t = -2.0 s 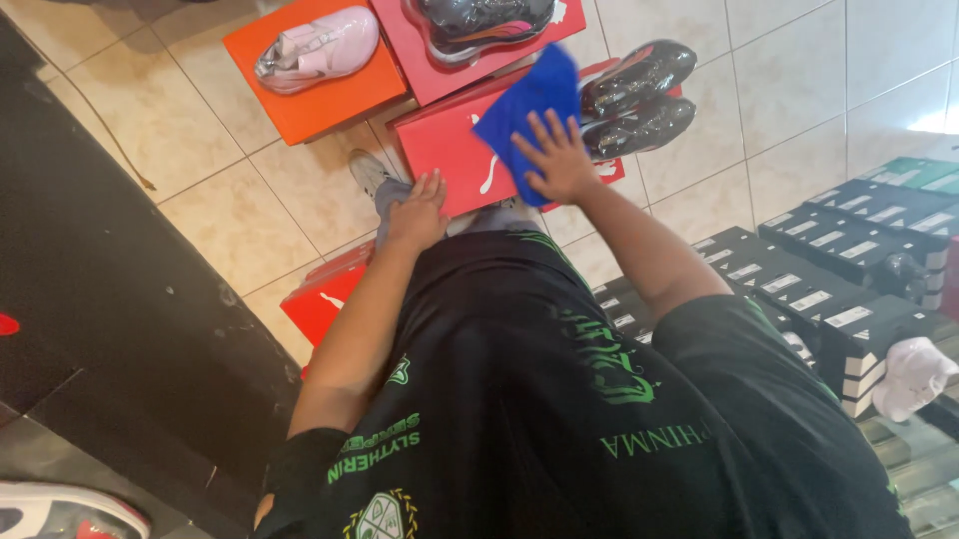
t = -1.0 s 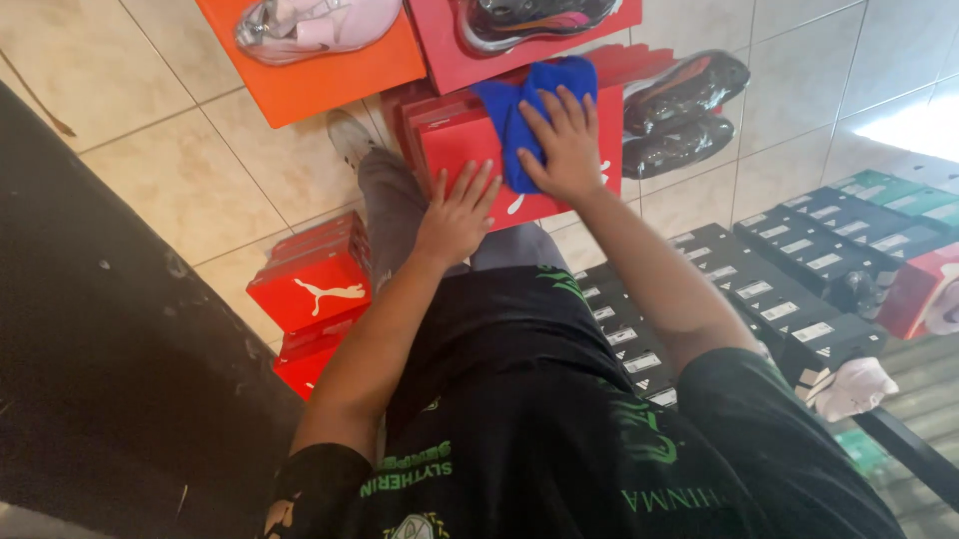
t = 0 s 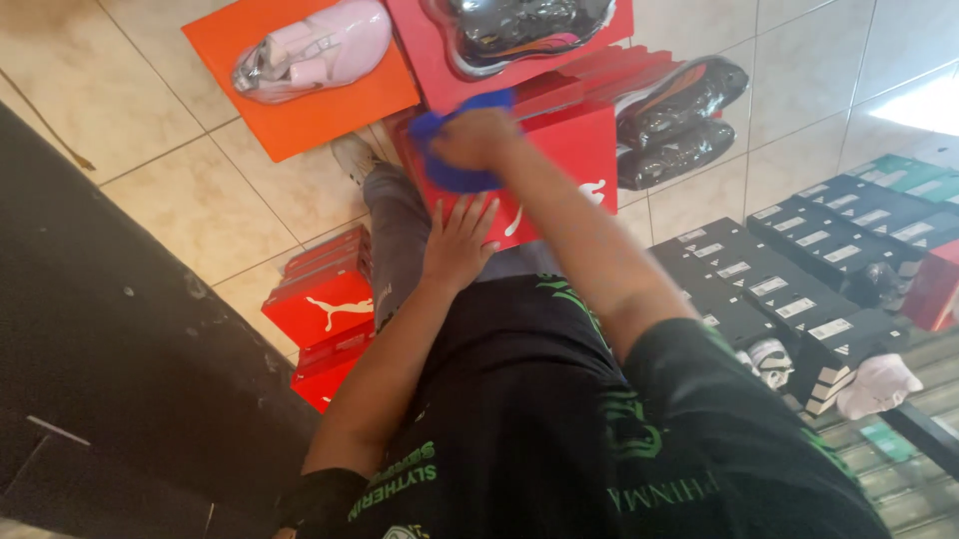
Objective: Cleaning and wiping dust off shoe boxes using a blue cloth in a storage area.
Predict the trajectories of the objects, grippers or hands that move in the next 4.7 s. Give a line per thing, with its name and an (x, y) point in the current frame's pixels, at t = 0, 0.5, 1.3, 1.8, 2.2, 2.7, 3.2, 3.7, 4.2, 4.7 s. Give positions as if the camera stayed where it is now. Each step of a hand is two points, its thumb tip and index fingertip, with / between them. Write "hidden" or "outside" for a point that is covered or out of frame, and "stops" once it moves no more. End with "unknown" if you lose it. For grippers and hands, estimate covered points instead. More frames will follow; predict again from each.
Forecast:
blue cloth: (457, 142) (566, 104) (558, 107) (509, 118) (447, 132) (567, 91) (533, 110) (441, 155) (554, 118) (533, 121)
red Puma shoe box: (524, 177) (528, 183) (531, 182) (524, 178) (534, 172) (527, 180) (533, 191) (551, 170) (535, 199) (532, 190)
right hand: (432, 143)/(453, 147) (548, 100)/(560, 102) (535, 97)/(549, 100) (485, 121)/(494, 115) (421, 139)/(440, 138) (538, 94)/(554, 97) (509, 112)/(518, 110) (416, 155)/(432, 151) (534, 114)/(548, 114) (511, 123)/(521, 116)

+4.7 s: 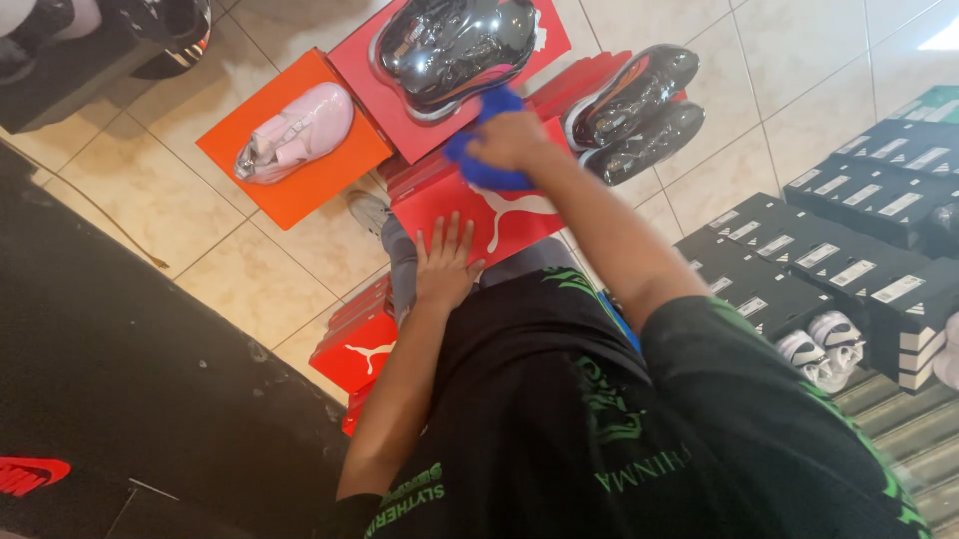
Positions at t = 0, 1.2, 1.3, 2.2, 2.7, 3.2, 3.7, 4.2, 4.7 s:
blue cloth: (489, 145) (559, 165) (580, 151) (558, 184) (604, 171) (607, 162) (617, 195) (611, 215) (605, 235)
red Puma shoe box: (482, 202) (512, 200) (521, 197) (547, 184) (543, 190) (546, 189) (549, 190) (545, 190) (533, 220)
left hand: (485, 260)/(470, 222) (480, 238)/(482, 212) (457, 235)/(454, 213) (479, 202)/(451, 189) (491, 197)/(444, 200) (492, 198)/(445, 198) (496, 198)/(449, 198) (495, 201)/(450, 199) (486, 225)/(460, 192)
right hand: (465, 149)/(480, 144) (541, 216)/(526, 177) (545, 198)/(536, 154) (548, 240)/(533, 205) (609, 142)/(614, 121) (613, 125)/(616, 119) (624, 158)/(627, 154) (623, 185)/(632, 179) (623, 228)/(616, 231)

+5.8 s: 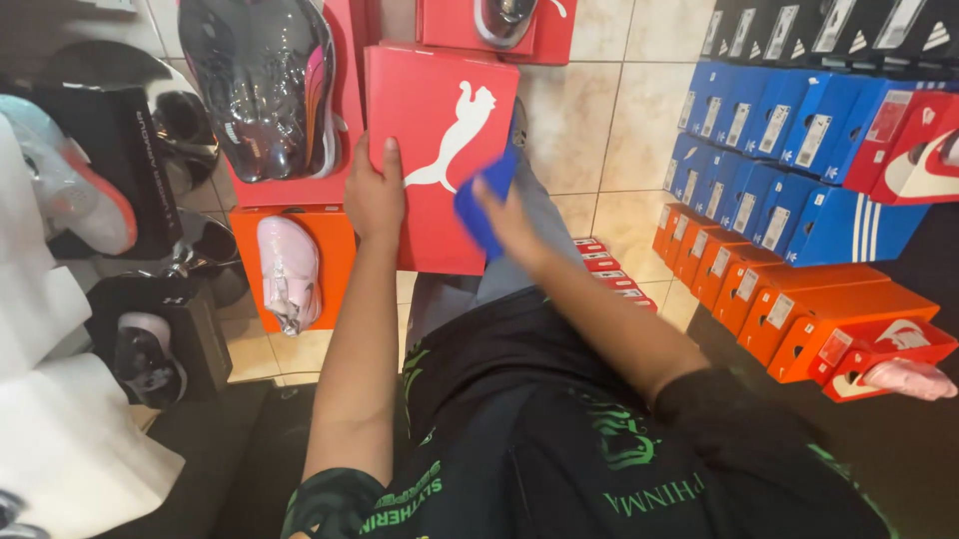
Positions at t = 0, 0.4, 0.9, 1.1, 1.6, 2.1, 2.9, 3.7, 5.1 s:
blue cloth: (485, 202) (492, 110) (487, 195) (499, 119) (472, 231) (459, 284) (459, 220) (378, 289) (393, 373)
red Puma shoe box: (439, 157) (432, 157) (442, 158) (438, 156) (448, 156) (454, 169) (383, 244) (413, 204) (423, 238)
left hand: (390, 144)/(368, 134) (389, 141)/(364, 134) (394, 140)/(369, 133) (396, 141)/(370, 132) (401, 142)/(378, 134) (401, 153)/(380, 141) (347, 239)/(330, 211) (356, 291)/(376, 280) (385, 371)/(377, 345)
right hand: (474, 181)/(485, 164) (480, 78)/(483, 74) (484, 146)/(488, 135) (509, 75)/(501, 81) (484, 179)/(493, 169) (465, 250)/(486, 237) (471, 228)/(462, 185) (418, 229)/(367, 183) (462, 45)/(464, 99)

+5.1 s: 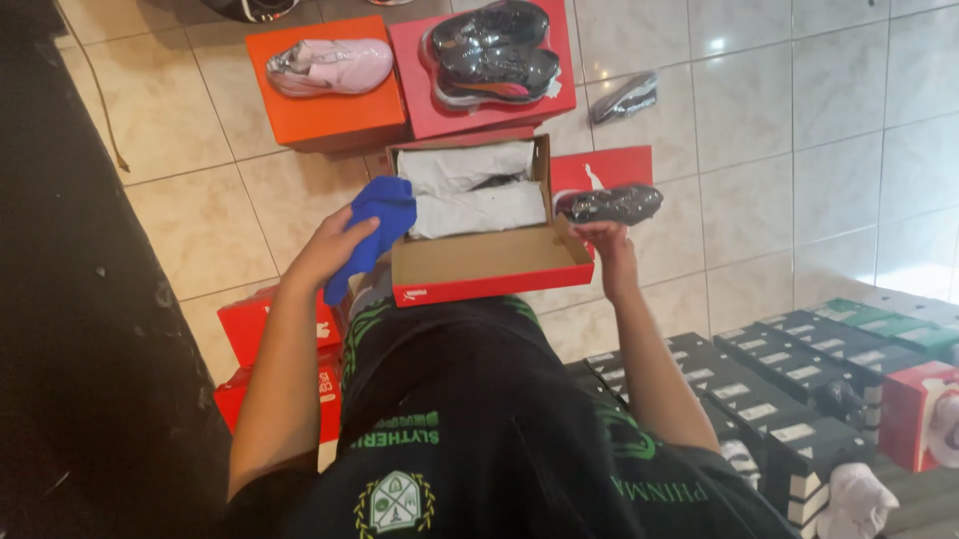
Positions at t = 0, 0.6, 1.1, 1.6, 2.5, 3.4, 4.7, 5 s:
blue cloth: (372, 228) (516, 262) (520, 226) (496, 229) (482, 240) (450, 231) (476, 238) (581, 227)
red Puma shoe box: (479, 217) (504, 205) (488, 196) (479, 202) (485, 204) (484, 202) (486, 210) (493, 192)
left hand: (386, 223)/(382, 205) (499, 247)/(510, 233) (415, 237)/(434, 242) (409, 251)/(425, 252) (411, 251)/(420, 249) (415, 252)/(422, 251) (408, 244)/(428, 251) (404, 214)/(413, 222)
right hand: (628, 224)/(582, 223) (517, 234)/(531, 222) (478, 243)/(501, 211) (497, 258)/(476, 240) (488, 276)/(472, 249) (453, 273)/(437, 251) (503, 230)/(490, 208) (628, 189)/(613, 187)

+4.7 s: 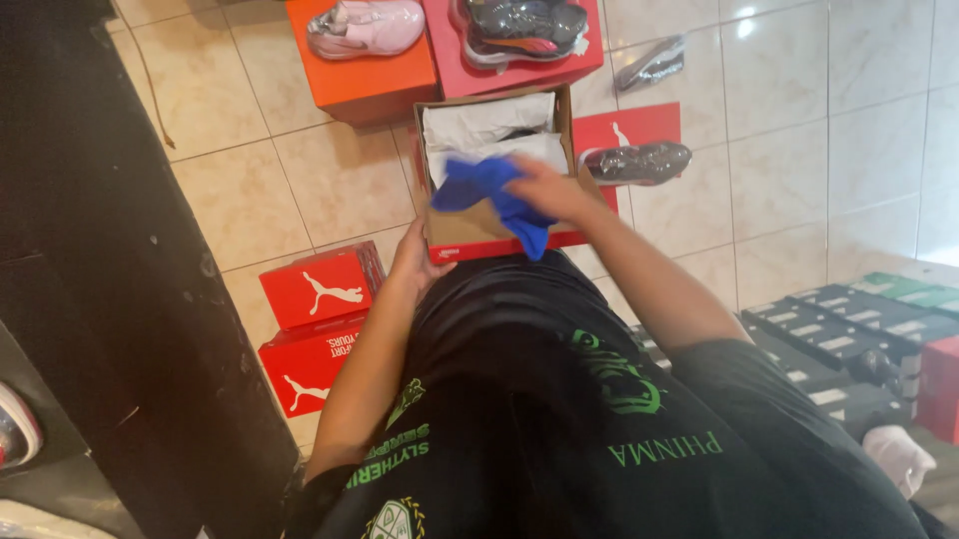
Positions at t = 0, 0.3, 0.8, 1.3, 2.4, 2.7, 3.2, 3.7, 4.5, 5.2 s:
blue cloth: (494, 195) (602, 183) (591, 205) (530, 260) (349, 391) (350, 393) (423, 370) (525, 379) (572, 318) (570, 315)
red Puma shoe box: (502, 172) (508, 156) (503, 175) (451, 227) (296, 377) (287, 384) (295, 375) stops
red Puma shoe box: (607, 199) (607, 199) (607, 199) (607, 199) (607, 199) (607, 199) (607, 199) (607, 199) (545, 289) (541, 290)
left hand: (423, 204)/(444, 214) (419, 174)/(427, 186) (439, 183)/(422, 181) (364, 242)/(350, 235) (227, 390)/(209, 387) (223, 394)/(192, 396) (265, 395)/(264, 386) (438, 353)/(438, 345) (512, 300)/(493, 300) (513, 282)/(505, 277)
right hand: (522, 186)/(508, 163) (652, 142)/(636, 140) (568, 165)/(569, 168) (510, 223)/(510, 224) (326, 373)/(337, 365) (328, 376)/(330, 373) (414, 339)/(422, 354) (521, 369)/(526, 363) (575, 320)/(578, 314) (572, 312)/(571, 308)

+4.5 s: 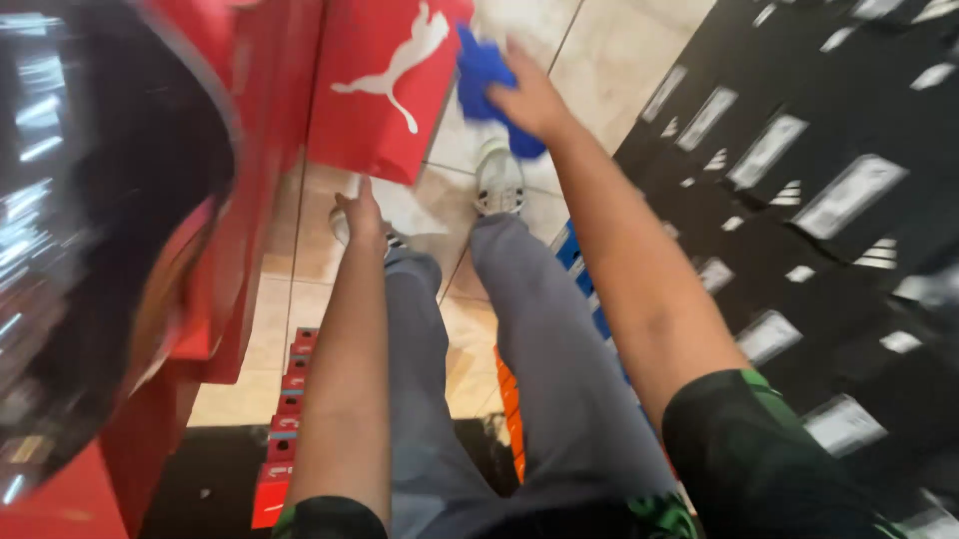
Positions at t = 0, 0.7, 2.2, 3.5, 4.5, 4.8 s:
blue cloth: (489, 87) (464, 112) outside outside outside outside
red Puma shoe box: (385, 78) (365, 128) outside outside outside outside
left hand: (366, 174)/(356, 189) (310, 178)/(300, 169) outside outside outside outside
right hand: (495, 88)/(498, 47) (461, 105)/(456, 85) unknown

